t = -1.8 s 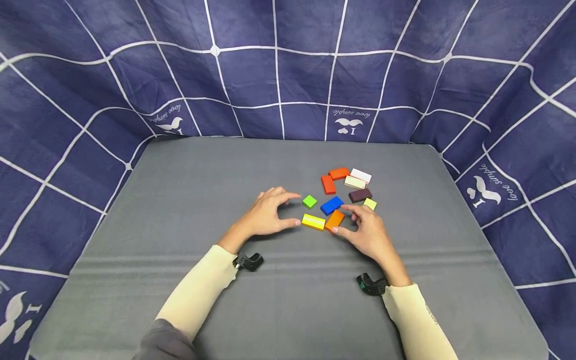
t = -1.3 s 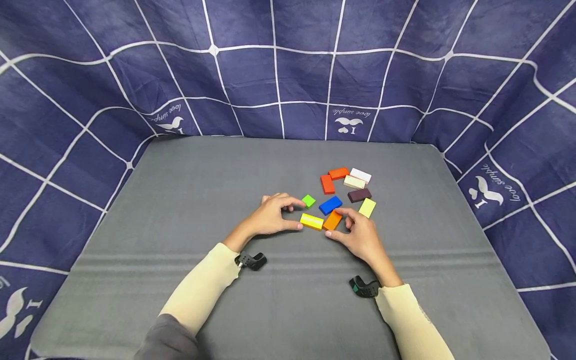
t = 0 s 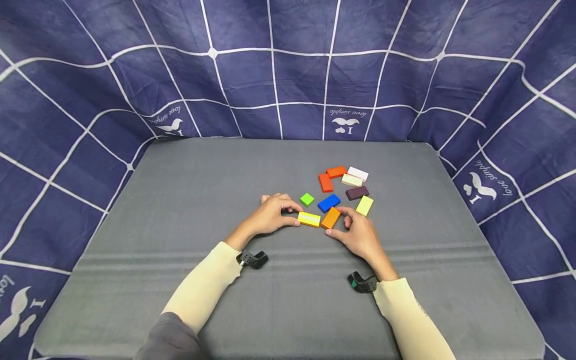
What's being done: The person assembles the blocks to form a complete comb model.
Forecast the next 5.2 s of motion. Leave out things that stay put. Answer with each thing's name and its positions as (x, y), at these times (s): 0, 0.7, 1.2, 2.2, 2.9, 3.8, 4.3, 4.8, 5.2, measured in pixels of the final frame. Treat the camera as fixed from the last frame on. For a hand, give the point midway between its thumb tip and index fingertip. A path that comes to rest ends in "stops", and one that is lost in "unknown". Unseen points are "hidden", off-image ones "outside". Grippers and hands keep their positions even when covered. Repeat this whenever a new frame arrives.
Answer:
bright yellow block: (309, 219) (293, 192) (269, 181) (247, 175) (245, 180) stops
orange block: (330, 218) (319, 212) (289, 208) (251, 203) (247, 203) (247, 200) stops
left hand: (299, 220) (281, 195) (257, 185) (240, 179) stops
right hand: (329, 222) (317, 216) (287, 212) (248, 205) (242, 205) (245, 203) (245, 200) (256, 203) (277, 205)

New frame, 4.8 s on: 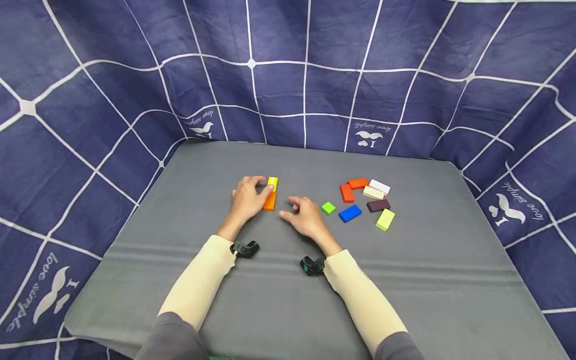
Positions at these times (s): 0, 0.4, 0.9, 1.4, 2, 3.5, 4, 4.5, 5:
pale yellow-green block: (385, 220) (385, 220) (385, 220) (385, 220) (387, 216) (383, 207) (360, 198) (323, 194) (286, 202)
left hand: (265, 182) (263, 185) (267, 192) stops
right hand: (280, 206) (301, 209) (345, 207) (371, 209) (382, 216) (383, 210) (359, 199) (320, 197) (283, 205)

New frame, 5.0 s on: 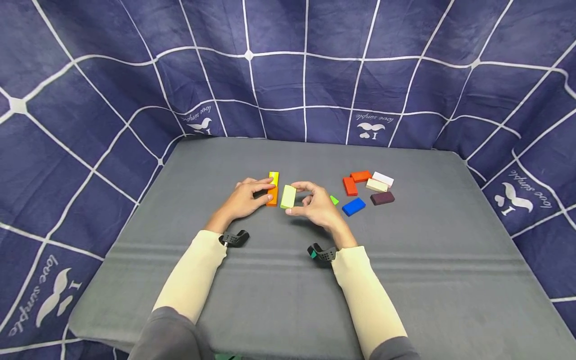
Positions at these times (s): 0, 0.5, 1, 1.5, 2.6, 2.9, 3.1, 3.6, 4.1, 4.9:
pale yellow-green block: (288, 197) (273, 212) stops
right hand: (284, 200) (269, 215) (267, 218) (266, 218) (321, 194) (340, 197) (346, 201) (350, 205) stops

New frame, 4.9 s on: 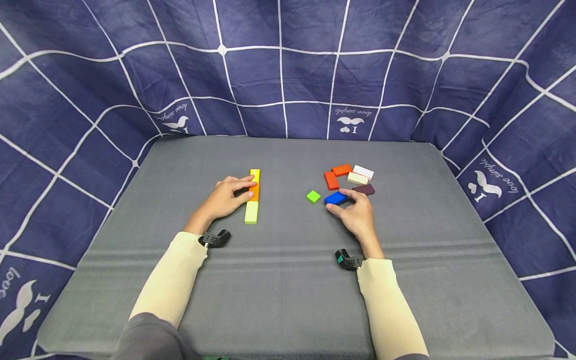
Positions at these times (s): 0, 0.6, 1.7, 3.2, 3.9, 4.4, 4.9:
blue block: (336, 199) (334, 195) (278, 196) (247, 233) stops
right hand: (332, 199) (332, 195) (273, 199) (241, 236) (246, 232) (289, 198) (306, 195)

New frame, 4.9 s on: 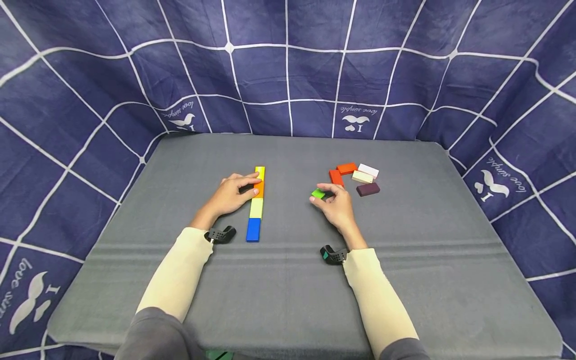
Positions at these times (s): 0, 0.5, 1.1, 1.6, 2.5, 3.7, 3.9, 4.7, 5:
small green square block: (318, 194) (318, 194) (316, 194) (303, 197) (265, 223) (251, 246) stops
right hand: (311, 193) (315, 196) (313, 197) (299, 200) (258, 226) (245, 252) (245, 253) (268, 225) (297, 201)

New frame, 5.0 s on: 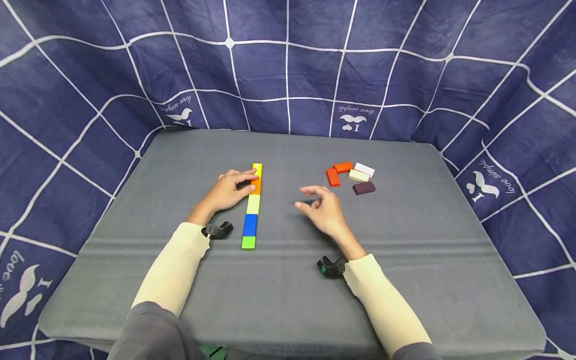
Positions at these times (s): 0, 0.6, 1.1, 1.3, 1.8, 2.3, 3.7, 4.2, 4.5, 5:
dark purple block: (364, 188) (364, 188) (364, 188) (365, 188) (364, 188) (363, 189) (276, 219) (255, 245) (248, 258) (248, 262)
right hand: (295, 198) (356, 181) (361, 185) (361, 187) (360, 189) (359, 189) (269, 227) (247, 254) (239, 268) (239, 273)

